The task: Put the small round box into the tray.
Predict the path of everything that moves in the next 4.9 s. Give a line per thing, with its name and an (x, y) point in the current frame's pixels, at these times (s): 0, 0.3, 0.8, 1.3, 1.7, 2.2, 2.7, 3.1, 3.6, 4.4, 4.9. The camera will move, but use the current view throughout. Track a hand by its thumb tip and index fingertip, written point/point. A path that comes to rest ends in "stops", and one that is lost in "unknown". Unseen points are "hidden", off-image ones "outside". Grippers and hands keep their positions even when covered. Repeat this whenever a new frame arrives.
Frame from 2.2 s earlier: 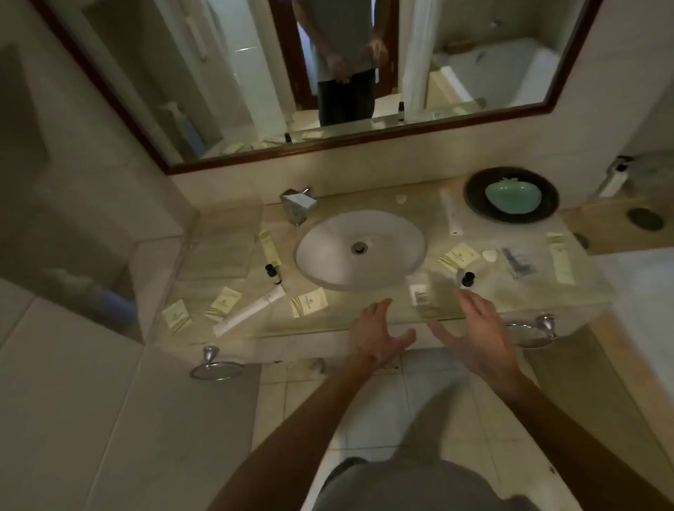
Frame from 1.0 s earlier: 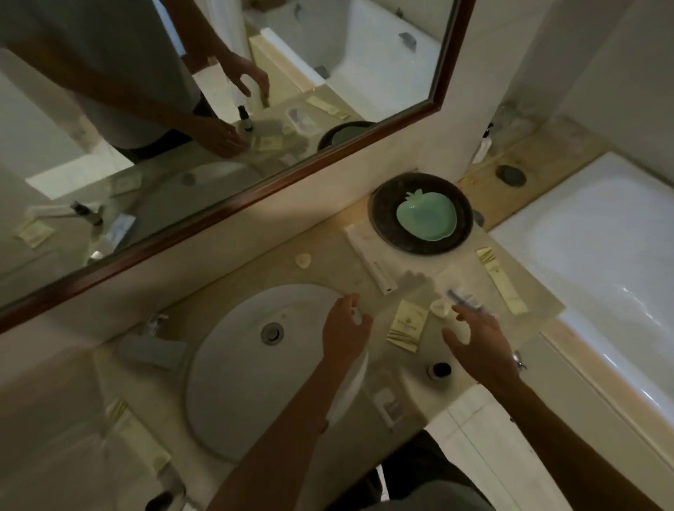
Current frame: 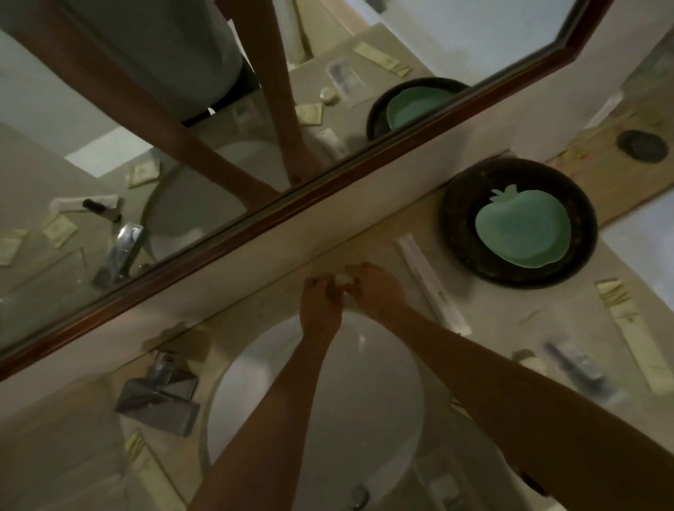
small round white box: (343, 280) (356, 285) (380, 292) (406, 300) (409, 300) (397, 312) (176, 466) outside outside outside outside
small round white box: (530, 361) (530, 361) (530, 361) (530, 361) (528, 367) (507, 359) (220, 507) outside outside outside outside
left hand: (338, 284)/(336, 280) (347, 288)/(348, 283) (391, 301)/(402, 291) (404, 314)/(384, 297) (418, 310)/(407, 294) (413, 325)/(393, 306) (186, 484)/(165, 457) outside outside outside outside
right hand: (346, 282)/(344, 270) (355, 290)/(364, 294) (401, 300)/(397, 296) (501, 304)/(498, 301) (524, 370)/(535, 363) (488, 372)/(497, 350) outside/(224, 492) outside outside outside outside

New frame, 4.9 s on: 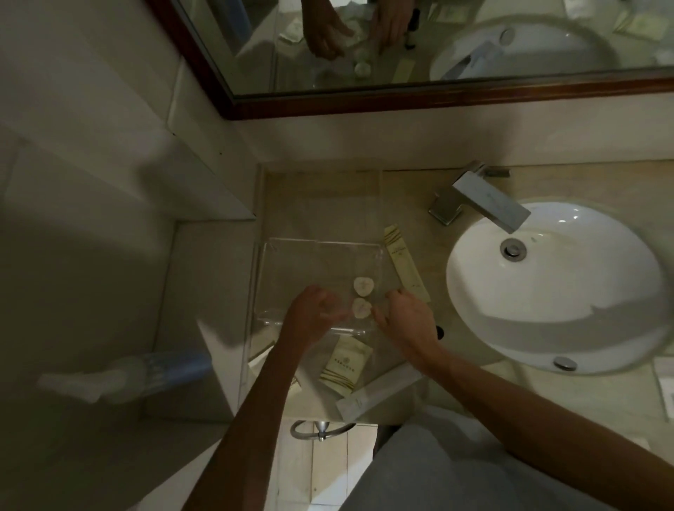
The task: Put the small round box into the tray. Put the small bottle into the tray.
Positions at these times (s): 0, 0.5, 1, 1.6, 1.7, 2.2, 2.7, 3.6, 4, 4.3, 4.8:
small bottle with black cap and white label: outside outside outside outside outside outside outside (472, 344) (469, 347) (456, 339) (382, 284)
small dark bottle with black cap: (438, 333) (438, 333) (438, 333) (438, 333) (438, 333) (438, 333) (438, 333) (438, 333) (438, 333) (432, 335) (351, 255)
left hand: (350, 313)/(337, 304) (342, 324)/(338, 318) (369, 299)/(351, 312) (366, 290)/(349, 306) (385, 292)/(374, 310) (618, 362)/(609, 330) outside (454, 355)/(457, 352) (444, 353)/(449, 364) (440, 341)/(424, 325) (349, 266)/(341, 257)
right hand: (373, 306)/(384, 308) (375, 299)/(383, 313) (378, 297)/(387, 316) (388, 293)/(390, 305) (409, 288)/(406, 290) (645, 351)/(650, 337) outside (473, 354)/(472, 348) (466, 355)/(464, 343) (452, 350)/(454, 344) (379, 296)/(383, 281)

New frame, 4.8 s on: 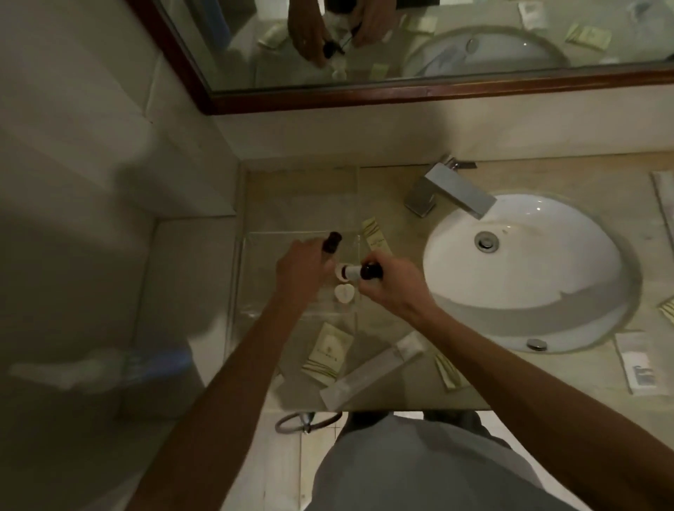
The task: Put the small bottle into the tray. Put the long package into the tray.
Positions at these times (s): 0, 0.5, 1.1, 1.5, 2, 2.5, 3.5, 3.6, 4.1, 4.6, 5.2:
small bottle with black cap and white label: (361, 272) (338, 255) (335, 258) stops
long yellow package: (376, 238) (376, 238) (376, 238) (376, 238) (384, 258) (385, 256) (288, 297) stops
left hand: (329, 255)/(322, 248) (325, 247)/(324, 240) (320, 244)/(316, 240) (316, 243)/(305, 245) (409, 283)/(388, 285) (401, 280)/(382, 291) (244, 292)/(241, 295) (245, 292)/(242, 293) (388, 296)/(368, 269) (644, 343)/(629, 309) outside
right hand: (358, 282)/(363, 268) (342, 260)/(342, 251) (338, 263)/(340, 253) (361, 252)/(364, 244) (375, 225)/(366, 215) (384, 218)/(383, 223) (320, 296)/(325, 304) (320, 295)/(324, 304) (414, 296)/(424, 286) outside outside

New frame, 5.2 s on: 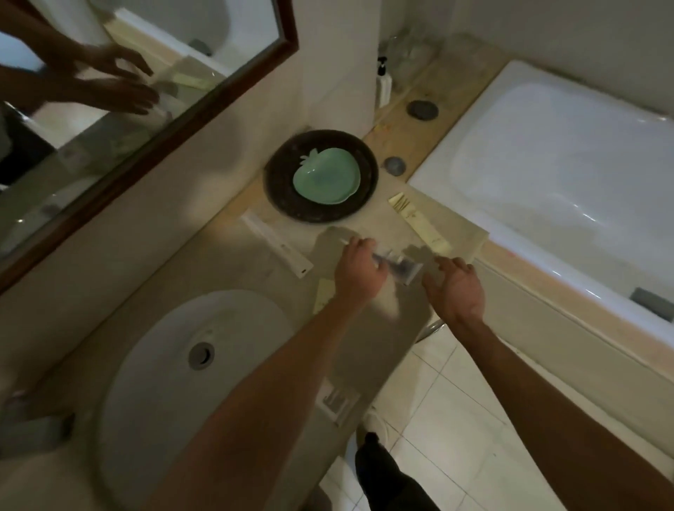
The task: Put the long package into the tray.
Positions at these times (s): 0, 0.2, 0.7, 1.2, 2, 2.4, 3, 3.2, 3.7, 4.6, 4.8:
long yellow package: (419, 223) (421, 224) (420, 230) (317, 316) outside outside outside outside outside outside outside
left hand: (380, 262)/(373, 246) (393, 220)/(386, 206) (390, 201)/(387, 208) (276, 289)/(277, 292) outside (26, 505)/(39, 495) outside outside outside outside outside
right hand: (426, 277)/(435, 262) (443, 253)/(450, 247) (448, 249)/(450, 254) (345, 337)/(349, 342) outside outside (30, 507)/(44, 493) (36, 508)/(53, 491) (51, 485)/(63, 477) outside outside

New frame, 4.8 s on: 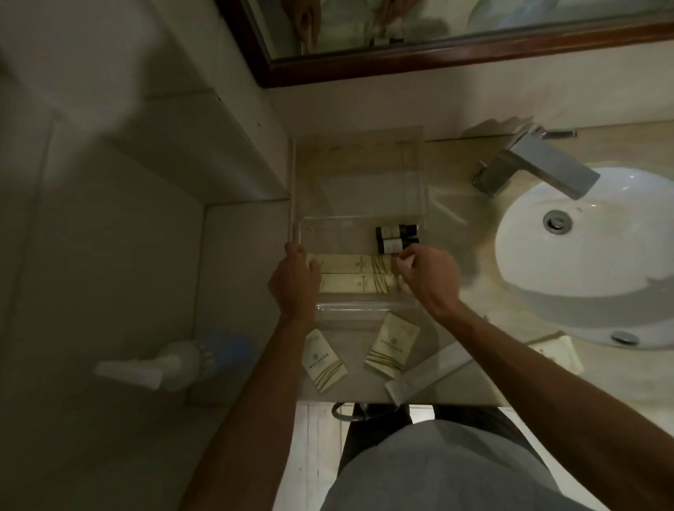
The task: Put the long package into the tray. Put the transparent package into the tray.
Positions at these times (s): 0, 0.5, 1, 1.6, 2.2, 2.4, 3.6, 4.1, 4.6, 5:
small square yellow packet: (392, 345) (391, 342) (375, 343) (336, 351) (328, 355) (323, 349) stops
left hand: (314, 259)/(302, 253) (390, 363)/(367, 356) (374, 373)/(360, 367) (330, 381)/(329, 382) (330, 372)/(314, 368) (382, 347)/(360, 334) outside outside outside outside
right hand: (394, 258)/(397, 259) (413, 335)/(420, 325) (393, 333)/(395, 332) (347, 330)/(348, 330) (360, 326)/(365, 323) (398, 319)/(402, 315) outside outside outside outside

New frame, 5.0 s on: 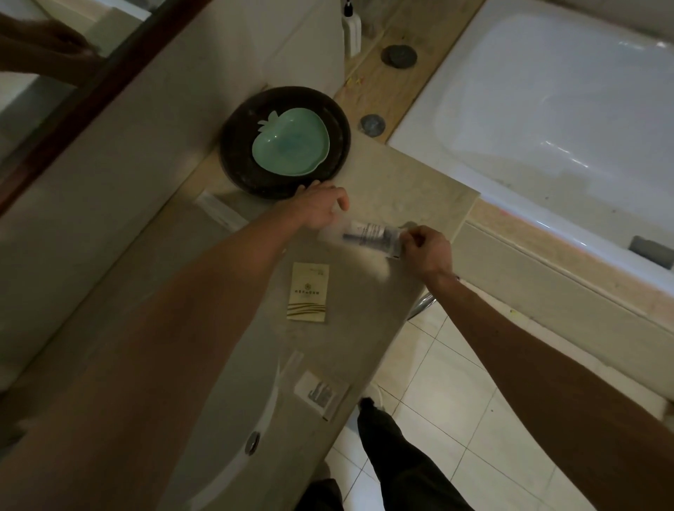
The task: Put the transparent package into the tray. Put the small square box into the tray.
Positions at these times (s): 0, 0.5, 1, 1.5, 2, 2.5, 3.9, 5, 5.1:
transparent package with razor: (368, 235) (368, 234) (359, 248) (356, 247) (330, 281) outside outside stops
left hand: (330, 211)/(346, 206) (329, 204)/(327, 206) (363, 275)/(363, 273) (381, 277)/(379, 290) (295, 305)/(298, 321) outside outside (290, 382)/(300, 359) (291, 383)/(303, 357)
right hand: (407, 233)/(404, 235) (408, 250)/(407, 257) (364, 216)/(364, 220) (323, 228)/(318, 225) (349, 242)/(354, 245) (117, 480)/(144, 484) outside (325, 406)/(348, 399) (328, 400)/(345, 398)

